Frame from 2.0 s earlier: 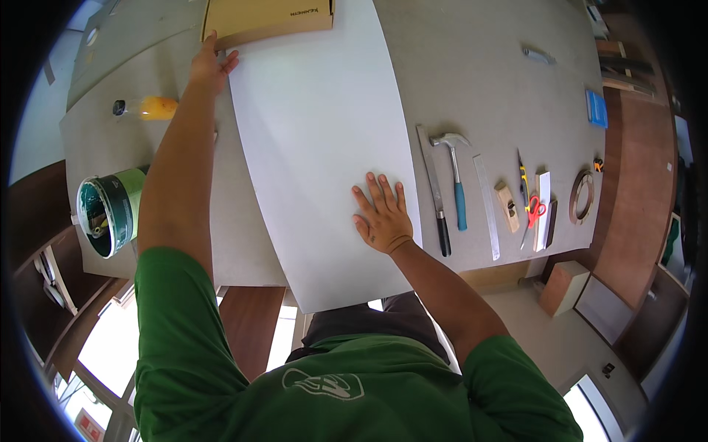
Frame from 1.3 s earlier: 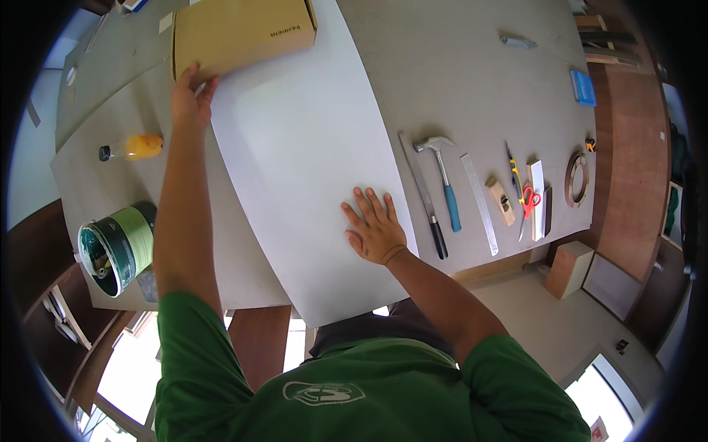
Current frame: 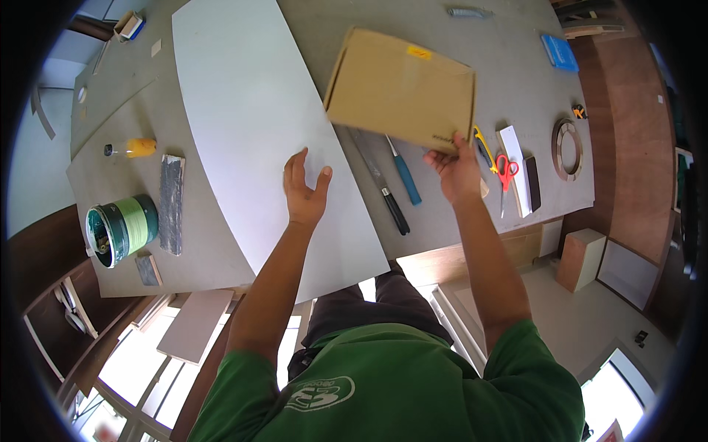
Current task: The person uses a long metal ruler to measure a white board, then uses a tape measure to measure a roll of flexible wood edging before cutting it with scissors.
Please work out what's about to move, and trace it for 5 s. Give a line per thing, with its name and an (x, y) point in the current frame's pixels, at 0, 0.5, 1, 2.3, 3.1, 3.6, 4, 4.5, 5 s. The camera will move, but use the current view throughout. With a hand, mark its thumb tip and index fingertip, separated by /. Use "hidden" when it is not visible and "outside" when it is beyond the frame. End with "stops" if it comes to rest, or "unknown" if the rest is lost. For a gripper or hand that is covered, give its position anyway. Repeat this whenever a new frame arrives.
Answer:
brown cardboard box: (402, 88) (463, 52) stops
metal ruler: (457, 191) (457, 191) (457, 191) (432, 170) (462, 148) (442, 145) (455, 90) (447, 76) (429, 107)
small wooden hand plane: (482, 186) (482, 186) (482, 186) (482, 186) (462, 166) (466, 155) (474, 100) (460, 97) (471, 100)
left hand: (328, 169)/(308, 149) (339, 180)/(317, 160) (339, 181)/(317, 160) unknown
right hand: (458, 134)/(450, 131) (499, 84)/(493, 87) (499, 78)/(494, 80) (457, 216)/(464, 204) (458, 191)/(469, 183) (465, 182)/(477, 176) (482, 123)/(491, 118) (472, 108)/(481, 100) (444, 150)/(453, 138)

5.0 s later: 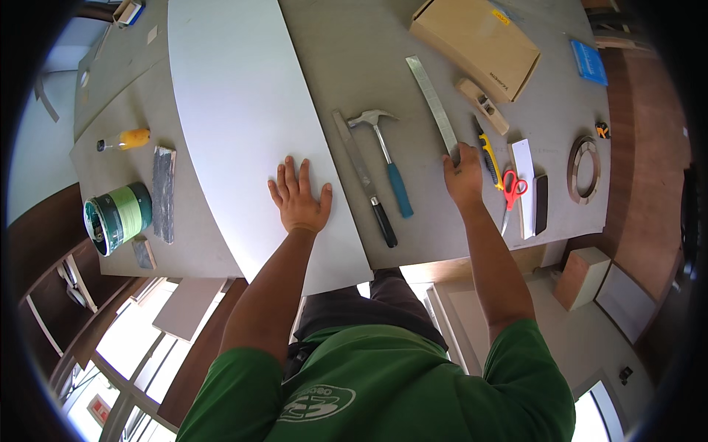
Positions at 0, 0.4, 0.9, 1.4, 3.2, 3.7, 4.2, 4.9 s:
metal ruler: (435, 108) (432, 109) (439, 128) stops
metal file with black handle: (365, 179) (365, 179) (365, 179) (365, 179) (382, 224) (378, 224) (369, 207) (339, 139)
right hand: (446, 158)/(458, 145) (439, 162)/(448, 146) (348, 236)/(348, 205) (333, 189)/(332, 161) (386, 233)/(384, 211) (385, 236)/(375, 215) (374, 220)/(364, 197) (348, 154)/(342, 130)

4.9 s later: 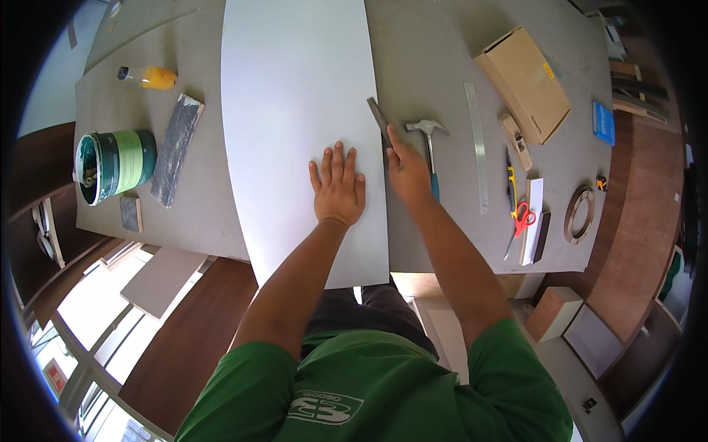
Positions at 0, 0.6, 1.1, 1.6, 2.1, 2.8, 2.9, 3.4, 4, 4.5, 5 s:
metal file with black handle: (389, 138) (416, 175) (421, 167) (432, 193) stops
left hand: (359, 175)/(350, 150) (382, 220)/(395, 196) (321, 226)/(316, 196) (269, 203)/(245, 181) (265, 218)/(241, 196) (254, 258)/(264, 271) (249, 258)/(261, 267) (235, 260)/(245, 262) (233, 261)/(242, 259) (228, 259)/(238, 256) (224, 263)/(238, 269)
right hand: (391, 155)/(391, 130) (418, 189)/(423, 166) (428, 188)/(426, 160) (394, 213)/(406, 186) (383, 240)/(398, 217) (370, 258)/(383, 257) (364, 258)/(378, 258) (355, 257)/(366, 258) (347, 266)/(358, 270) (385, 285)/(391, 285) (472, 276)/(479, 279)

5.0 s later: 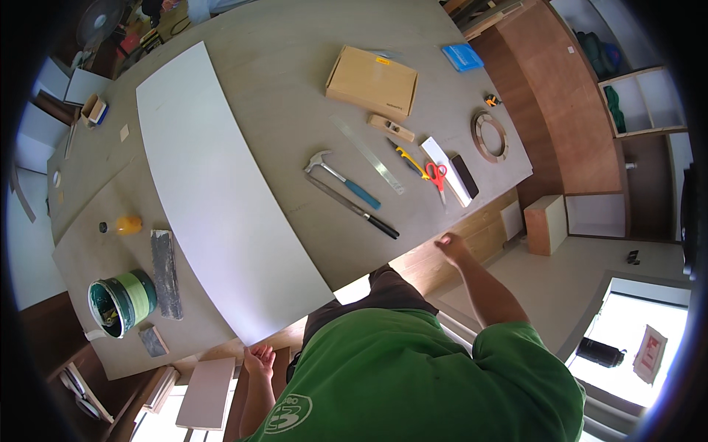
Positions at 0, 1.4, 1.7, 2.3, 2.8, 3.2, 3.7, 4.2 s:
brown cardboard box: (372, 82) (372, 82) (372, 82) (368, 67) stops
black phone and white block: (452, 172) (451, 164) (467, 148) (485, 125) (486, 124) (461, 95) (446, 98) (446, 98)
orange and black tape measure: (491, 101) (491, 101) (491, 101) (491, 101) (491, 101) (491, 101) (480, 101) (490, 120)
left hand: (243, 346)/(257, 346) (351, 300)/(346, 295) (388, 165)/(382, 164) (390, 92)/(379, 95) (413, 107)/(392, 104) (468, 203)/(459, 196) (437, 248)/(431, 239) (475, 200)/(461, 193)
right hand: (432, 244)/(441, 243) (458, 196)/(467, 163) (471, 180)/(482, 149) (492, 155)/(496, 127) (492, 154)/(495, 127) (463, 124)/(466, 98) (481, 103)/(481, 89) (481, 117)/(472, 117)

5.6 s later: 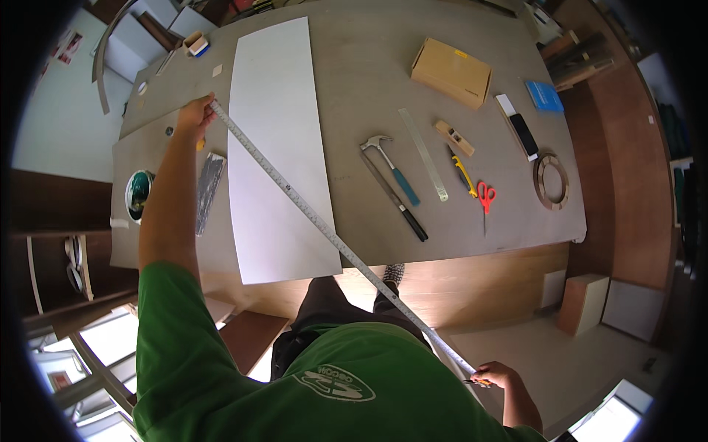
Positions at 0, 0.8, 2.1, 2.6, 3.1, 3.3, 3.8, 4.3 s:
orange and black tape measure: (480, 380) (334, 266) (328, 260) (330, 259) (350, 318) (349, 321) (348, 318) (346, 306)
left hand: (211, 94)/(212, 97) (313, 121)/(310, 104) (317, 117)/(314, 100) stops
right hand: (471, 375)/(471, 377) (340, 260)/(337, 268) (333, 256)/(330, 262) (336, 256)/(334, 263) (346, 314)/(346, 317) (346, 319)/(345, 321) (346, 315)/(345, 318) (343, 304)/(343, 305)

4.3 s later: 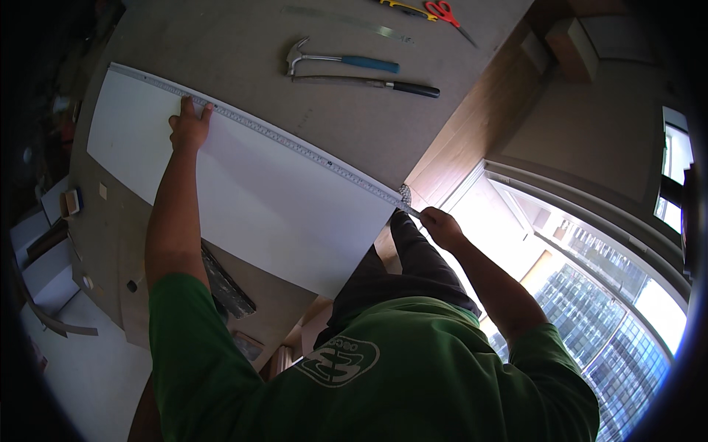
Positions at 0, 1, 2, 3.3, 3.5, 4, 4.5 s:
orange and black tape measure: (428, 219) (417, 209) (418, 209) (414, 210) (412, 207) (412, 209) (471, 245)
right hand: (421, 220)/(421, 220) (410, 209)/(414, 213) (410, 209)/(414, 214) (406, 207)/(413, 213) (405, 205)/(405, 206) (408, 211)/(408, 213) (464, 247)/(461, 248)

